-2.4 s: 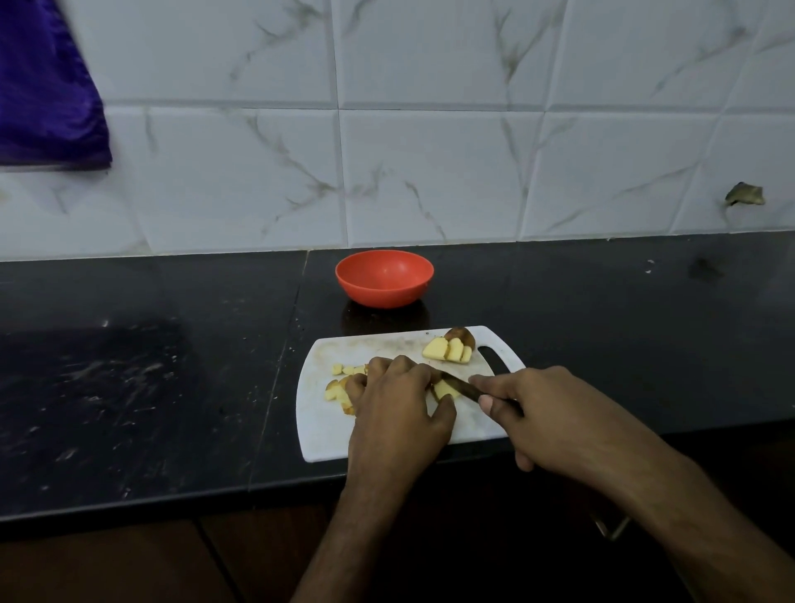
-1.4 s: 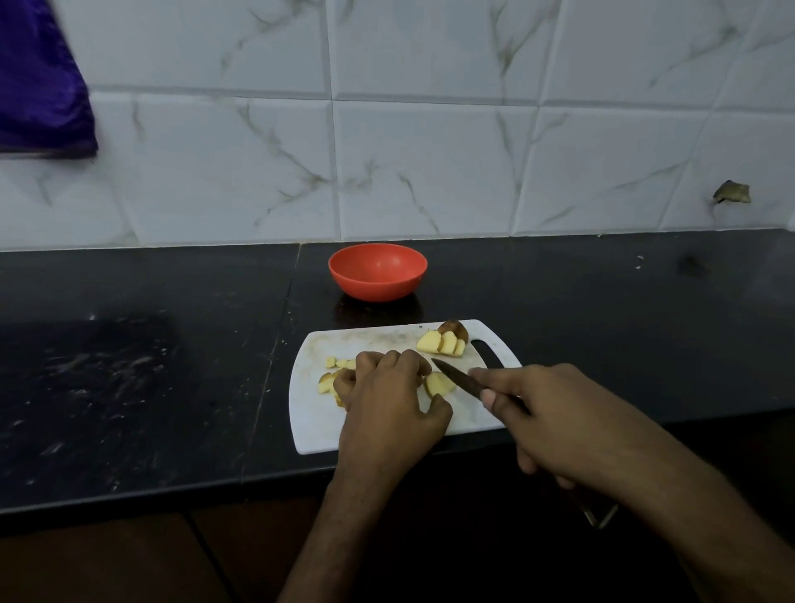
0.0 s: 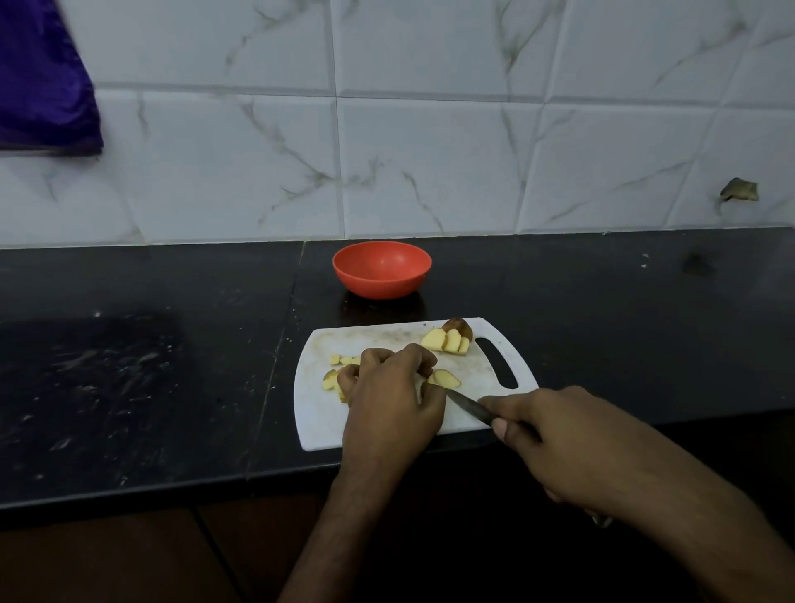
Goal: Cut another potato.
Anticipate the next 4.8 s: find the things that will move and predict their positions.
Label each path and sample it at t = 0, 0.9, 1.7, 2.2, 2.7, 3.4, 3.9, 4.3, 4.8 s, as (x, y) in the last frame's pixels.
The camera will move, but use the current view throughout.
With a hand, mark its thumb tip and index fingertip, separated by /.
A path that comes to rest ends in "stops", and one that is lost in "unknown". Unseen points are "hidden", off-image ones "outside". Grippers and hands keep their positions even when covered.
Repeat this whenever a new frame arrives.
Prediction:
small knife with black handle: (487, 416) (458, 403) (477, 422) (492, 414) (498, 386) (491, 401) (474, 408) (471, 406) (481, 417)
left hand: (436, 375)/(436, 351) (412, 380)/(409, 377) (430, 392)/(431, 354) (400, 378)/(408, 356) (457, 373)/(447, 355) (413, 376)/(430, 355) (426, 379)/(421, 368) (426, 378)/(421, 370) (424, 378)/(420, 356)
right hand: (492, 410)/(469, 408) (460, 401)/(441, 386) (481, 423)/(453, 394) (501, 419)/(470, 386) (504, 391)/(484, 362) (494, 404)/(477, 370) (478, 407)/(459, 375) (472, 403)/(452, 375) (488, 419)/(477, 414)

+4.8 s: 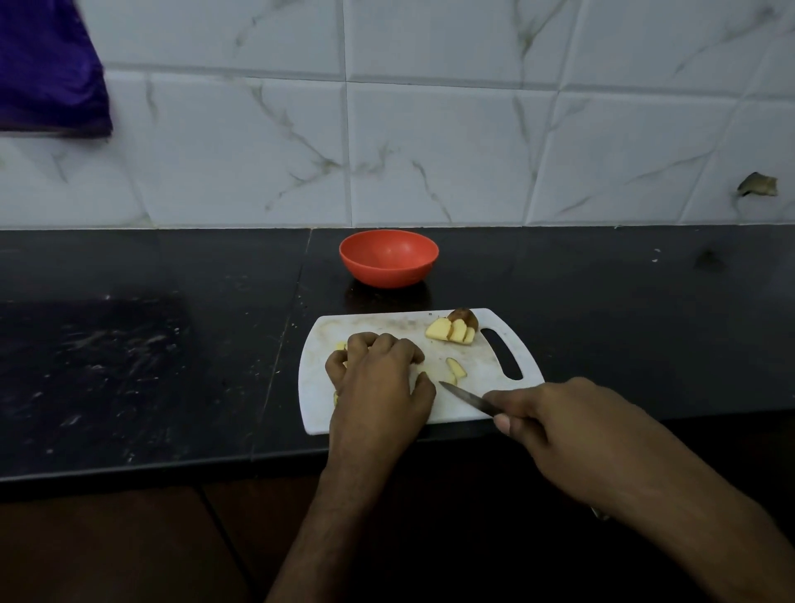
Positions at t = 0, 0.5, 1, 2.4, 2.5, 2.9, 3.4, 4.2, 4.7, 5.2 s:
small knife with black handle: (484, 407) (492, 405) (505, 388) (493, 384) (492, 382) (505, 390) (511, 396) (484, 347) (506, 329) (508, 330)
yellow potato slice: (439, 329) (439, 329) (439, 329) (439, 329) (439, 329) (439, 329) (439, 329) (439, 329) (453, 347) (469, 366)
left hand: (428, 367)/(425, 345) (442, 376)/(441, 361) (417, 362)/(424, 344) (454, 367)/(446, 357) (453, 367)/(445, 357) (448, 365)/(441, 352) (457, 367)/(455, 356) (410, 336)/(407, 323) (443, 329)/(461, 296) (485, 358)/(478, 335)
right hand: (492, 408)/(480, 403) (494, 407)/(465, 371) (512, 390)/(488, 357) (499, 379)/(476, 357) (497, 379)/(474, 357) (511, 388)/(484, 366) (516, 398)/(491, 365) (495, 355)/(486, 329) (521, 347)/(513, 318) (521, 345)/(513, 318)

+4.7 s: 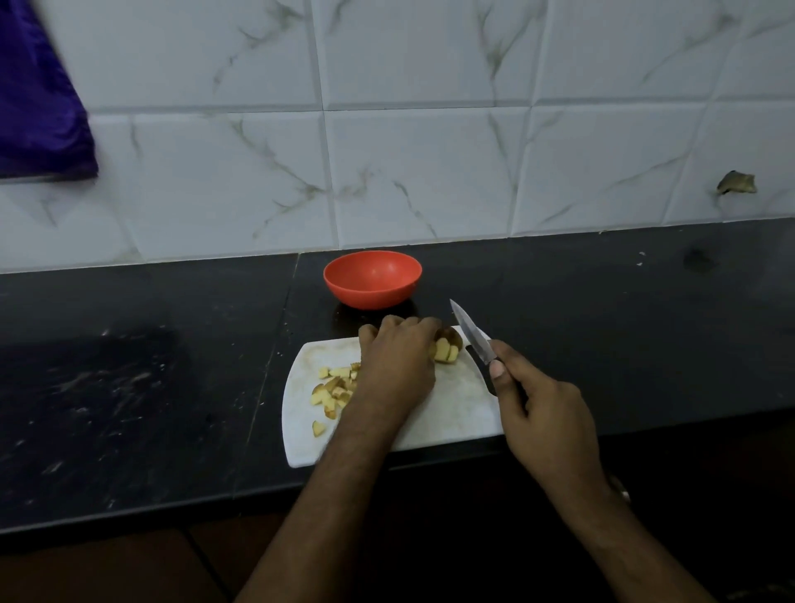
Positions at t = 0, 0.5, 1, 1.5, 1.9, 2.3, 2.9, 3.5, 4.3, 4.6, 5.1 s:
small knife with black handle: (484, 347) (487, 348) (479, 367) (467, 397) (461, 396) (487, 423) (457, 412) (447, 408) (459, 406) (462, 416) (451, 411)
yellow potato slice: (436, 367) (452, 386) (442, 393) (437, 390) (434, 391) (436, 393) (431, 396) (432, 392) (429, 379) stops
left hand: (425, 349)/(442, 315) (466, 377)/(459, 354) (450, 392)/(445, 367) (445, 392)/(433, 369) (442, 391)/(431, 370) (444, 396)/(430, 369) (437, 397)/(430, 381) (438, 393)/(423, 374) (410, 385)/(414, 363) (412, 388)/(418, 365) (419, 388)/(416, 369)
right hand: (500, 365)/(491, 335) (500, 363)/(492, 335) (489, 379)/(480, 342) (480, 399)/(455, 368) (469, 396)/(440, 370) (503, 427)/(466, 393) (460, 409)/(441, 371) (465, 414)/(465, 409) (469, 401)/(443, 366) (470, 417)/(451, 373) (457, 412)/(436, 375)

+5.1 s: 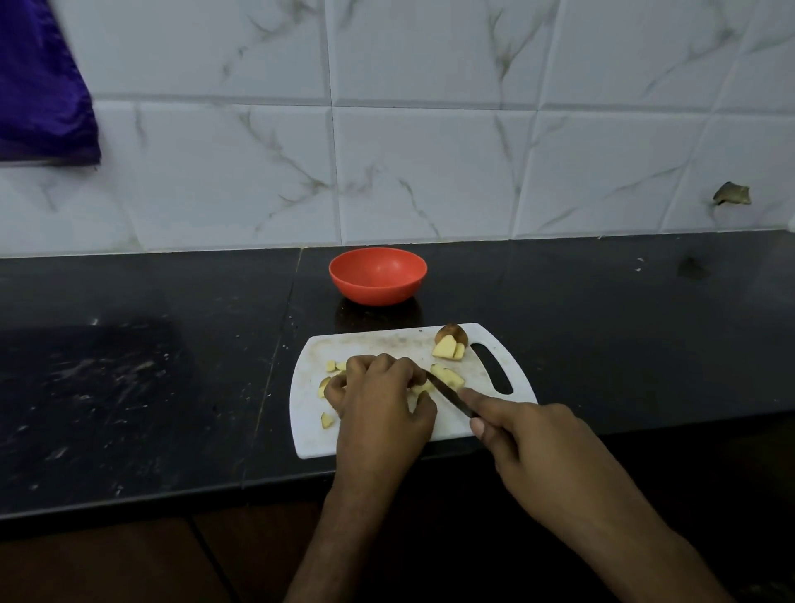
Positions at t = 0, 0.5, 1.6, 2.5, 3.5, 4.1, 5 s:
small knife with black handle: (462, 405) (453, 404) (472, 415) (479, 391) (483, 394) (483, 410) (473, 418)
left hand: (428, 384)/(424, 365) (418, 379)/(417, 365) (440, 395)/(449, 383) (443, 380)/(425, 334) (441, 379)/(429, 371) (446, 394)/(434, 385) (441, 390)/(431, 382)
right hand: (469, 407)/(447, 370) (463, 405)/(434, 375) (482, 423)/(451, 383) (489, 396)/(474, 362) (491, 397)/(475, 364) (494, 417)/(473, 377) (482, 424)/(455, 380)

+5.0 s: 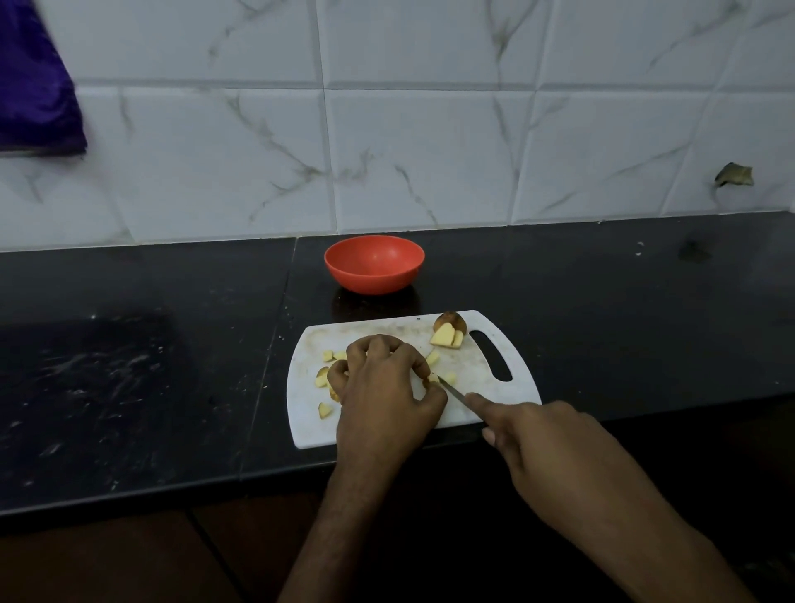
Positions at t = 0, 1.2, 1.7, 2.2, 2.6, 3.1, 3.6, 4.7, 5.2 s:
small knife with black handle: (472, 407) (459, 318) (470, 326) (470, 327) (468, 339) (472, 382) (463, 386) (478, 396) (470, 324)
yellow potato slice: (439, 377) hidden (431, 361) (431, 359) (431, 357) (432, 361) (429, 361) hidden hidden
left hand: (439, 378)/(429, 371) (453, 381)/(454, 369) (380, 347)/(394, 340) (438, 356)/(434, 343) (425, 355)/(422, 352) (422, 357)/(426, 356) (424, 355)/(426, 355) (427, 362)/(438, 360) (407, 335)/(403, 335)
right hand: (481, 412)/(454, 369) (470, 333)/(460, 295) (479, 335)/(470, 308) (478, 335)/(472, 307) (475, 347)/(467, 316) (479, 383)/(463, 349) (467, 380)/(451, 338) (488, 398)/(461, 352) (478, 334)/(474, 296)

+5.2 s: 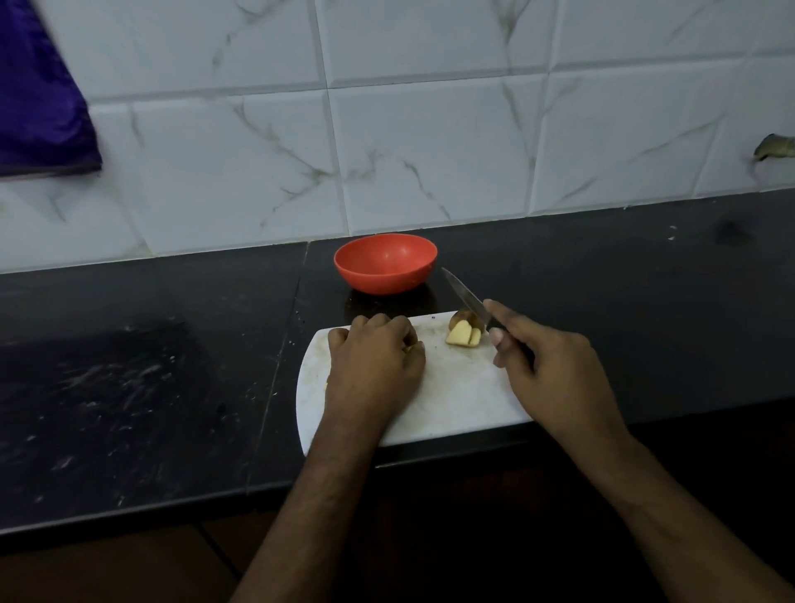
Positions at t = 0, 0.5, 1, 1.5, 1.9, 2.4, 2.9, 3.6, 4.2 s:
small knife with black handle: (487, 320) (491, 322) (496, 319) (498, 321) (496, 320) (489, 327) (507, 380) (499, 385) (517, 409)
yellow potato slice: (460, 333) (460, 333) (461, 337) (481, 341) (476, 376) (468, 370) (467, 369) stops
left hand: (420, 335)/(416, 335) (444, 347)/(432, 337) (460, 341)/(473, 328) (475, 344)/(473, 334) (482, 383)/(481, 361) (480, 372)/(464, 355) (469, 372)/(462, 353) (468, 370)/(458, 354) (470, 375)/(455, 353)
right hand: (496, 331)/(490, 290) (502, 332)/(493, 299) (506, 329)/(498, 299) (506, 330)/(497, 299) (503, 329)/(498, 300) (496, 336)/(490, 304) (516, 384)/(499, 352) (510, 382)/(486, 375) (520, 403)/(494, 369)

